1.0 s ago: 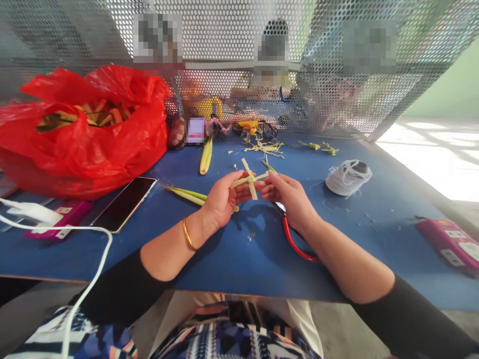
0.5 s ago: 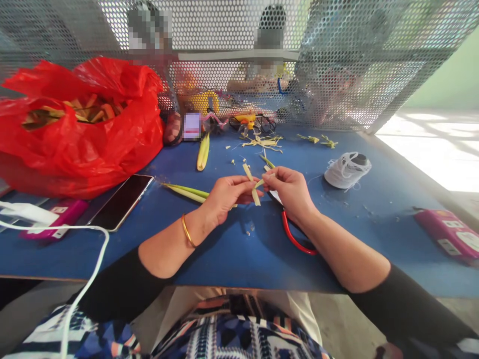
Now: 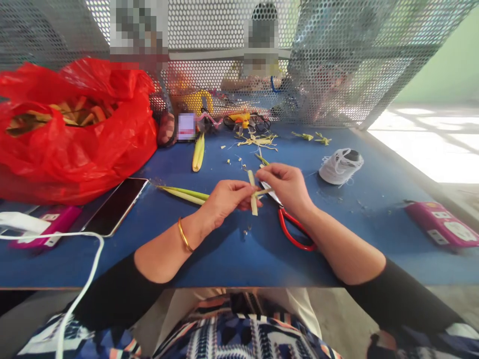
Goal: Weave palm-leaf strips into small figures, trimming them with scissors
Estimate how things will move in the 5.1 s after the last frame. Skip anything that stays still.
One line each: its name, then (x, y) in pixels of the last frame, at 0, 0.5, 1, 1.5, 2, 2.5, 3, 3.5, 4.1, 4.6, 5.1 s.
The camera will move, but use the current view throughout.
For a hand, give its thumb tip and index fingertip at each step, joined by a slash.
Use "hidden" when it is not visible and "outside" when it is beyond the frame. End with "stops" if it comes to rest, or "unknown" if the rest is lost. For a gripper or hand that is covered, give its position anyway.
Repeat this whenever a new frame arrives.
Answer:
cross-shaped woven palm-leaf figure: (254, 192) (230, 166) (219, 173) stops
wide pale palm-leaf strip: (264, 161) (276, 173) (282, 161) (266, 159) (268, 167) (265, 176) (252, 176) (249, 156) (251, 157) (260, 168) (258, 172)
scissors with red and yellow handles: (287, 217) (287, 217) (287, 217) (287, 217) (287, 217) (287, 217) (290, 213) (288, 198) (299, 193) (299, 199) (297, 200)
left hand: (263, 184)/(261, 192) (228, 174)/(235, 170) (225, 160)/(227, 156) (272, 165)/(269, 176) (270, 175)/(264, 182) (273, 176)/(267, 181) (255, 171)/(255, 171) (248, 165)/(248, 168) (248, 166)/(247, 166) (259, 173)/(258, 175) (259, 174)/(256, 176)
right hand: (258, 171)/(260, 177) (282, 184)/(287, 186) (287, 170)/(288, 176) (277, 176)/(281, 182) (269, 180)/(276, 188) (269, 181)/(269, 193) (295, 217)/(289, 203) (300, 206)/(290, 192) (283, 201)/(281, 187) (280, 203)/(276, 196) (279, 204)/(277, 201)

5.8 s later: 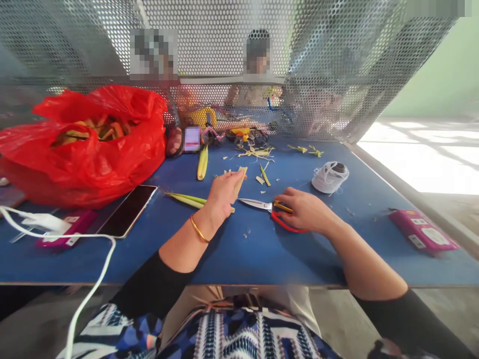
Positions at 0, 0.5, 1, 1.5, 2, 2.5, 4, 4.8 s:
wide pale palm-leaf strip: (239, 181) (248, 188) (251, 196) (260, 191) (248, 180) (250, 175) stops
narrow green palm-leaf tip: (265, 176) (271, 167) (294, 174) stops
left hand: (247, 170)/(245, 177) (251, 180)/(247, 186) (258, 184)/(250, 187) (265, 200)/(260, 181) (255, 189)/(251, 183) (256, 188)/(251, 188) stops
right hand: (279, 209)/(273, 201) (278, 175)/(278, 180) (245, 187)/(257, 193) (261, 180)/(267, 190) (256, 196)/(243, 194) (255, 190)/(252, 194) (256, 188)/(257, 190) (257, 188)/(256, 194)

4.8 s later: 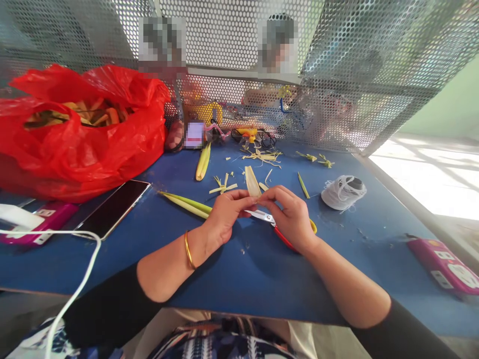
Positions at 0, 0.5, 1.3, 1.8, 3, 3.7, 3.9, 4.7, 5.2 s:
wide pale palm-leaf strip: (252, 183) (252, 185) (258, 184) (260, 185) (256, 182) (253, 184) (256, 182) (260, 187) (265, 182)
left hand: (260, 199)/(257, 198) (256, 201)/(254, 199) (262, 200)/(256, 197) (271, 207)/(260, 198) (258, 201)/(259, 197) (256, 200)/(256, 197) (260, 200)/(256, 198) (272, 208)/(260, 200) (262, 202)/(255, 199)
right hand: (263, 200)/(261, 207) (262, 200)/(260, 207) (262, 200)/(264, 204) (264, 201)/(264, 201) (265, 202)/(252, 204) (259, 201)/(260, 201) (261, 199)/(261, 203) (262, 200)/(272, 192) (263, 196)/(273, 188)

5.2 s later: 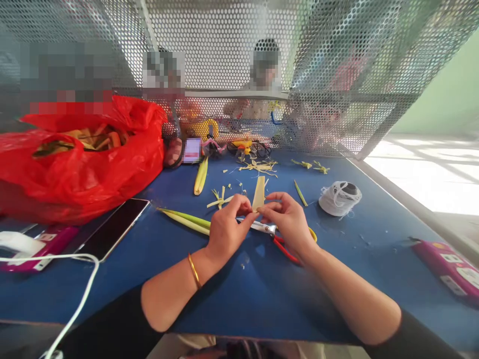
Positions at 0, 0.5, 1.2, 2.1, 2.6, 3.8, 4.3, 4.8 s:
wide pale palm-leaf strip: (259, 194) (261, 193) (258, 196) (251, 197) (249, 195) (252, 199) (249, 197) (253, 198)
right hand: (257, 209)/(268, 200) (257, 209)/(268, 203) (257, 210)/(267, 205) (257, 212)/(265, 214) (259, 211)/(254, 216) (260, 211)/(264, 211) (261, 213)/(253, 216) (259, 212)/(261, 215)

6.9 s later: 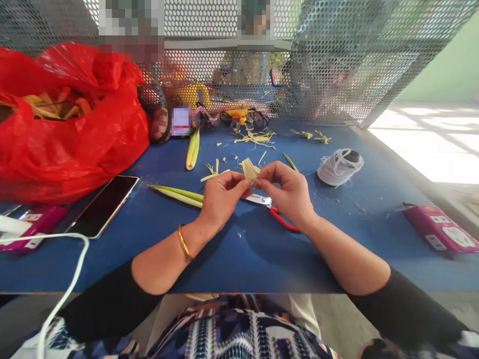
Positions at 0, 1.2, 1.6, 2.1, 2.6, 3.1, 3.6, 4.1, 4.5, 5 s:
wide pale palm-leaf strip: (249, 171) (252, 172) (251, 174) (255, 174) (249, 176) (252, 177) stops
right hand: (257, 180)/(261, 183) (258, 180)/(259, 182) (255, 181)/(257, 185) (255, 179)/(264, 166) (256, 182)/(254, 183) (255, 180)/(261, 176) (257, 181)/(256, 169) (254, 182)/(256, 186) (256, 180)/(260, 174) (252, 182)/(250, 178)

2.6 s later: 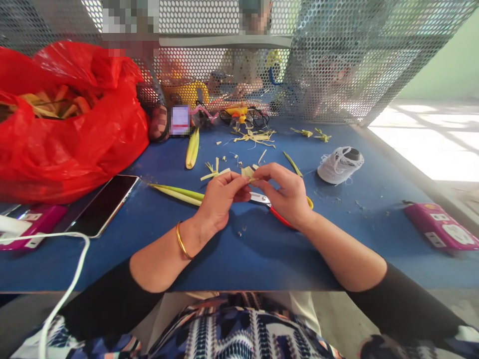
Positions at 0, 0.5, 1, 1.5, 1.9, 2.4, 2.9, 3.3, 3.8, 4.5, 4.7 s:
wide pale palm-leaf strip: (249, 175) (252, 175) (251, 174) (249, 178) (253, 180) (251, 177) (249, 183) (252, 182) (249, 185) (255, 189) (256, 205)
left hand: (254, 176)/(245, 185) (256, 179)/(251, 182) (258, 176)/(250, 184) (255, 177)/(249, 181) (258, 182)/(253, 184) (252, 179)/(250, 186) (253, 178)/(251, 185) (251, 181)/(252, 185) (248, 183)/(248, 189) (264, 188)/(256, 197) (267, 208)/(258, 216)
right hand: (255, 180)/(253, 181) (255, 178)/(261, 174) (256, 180)/(256, 168) (253, 180)/(256, 184) (256, 178)/(260, 173) (252, 180)/(249, 176) (257, 179)/(254, 187) (257, 181)/(255, 187) (255, 185)/(251, 189) (258, 187)/(254, 192) (258, 205)/(256, 210)

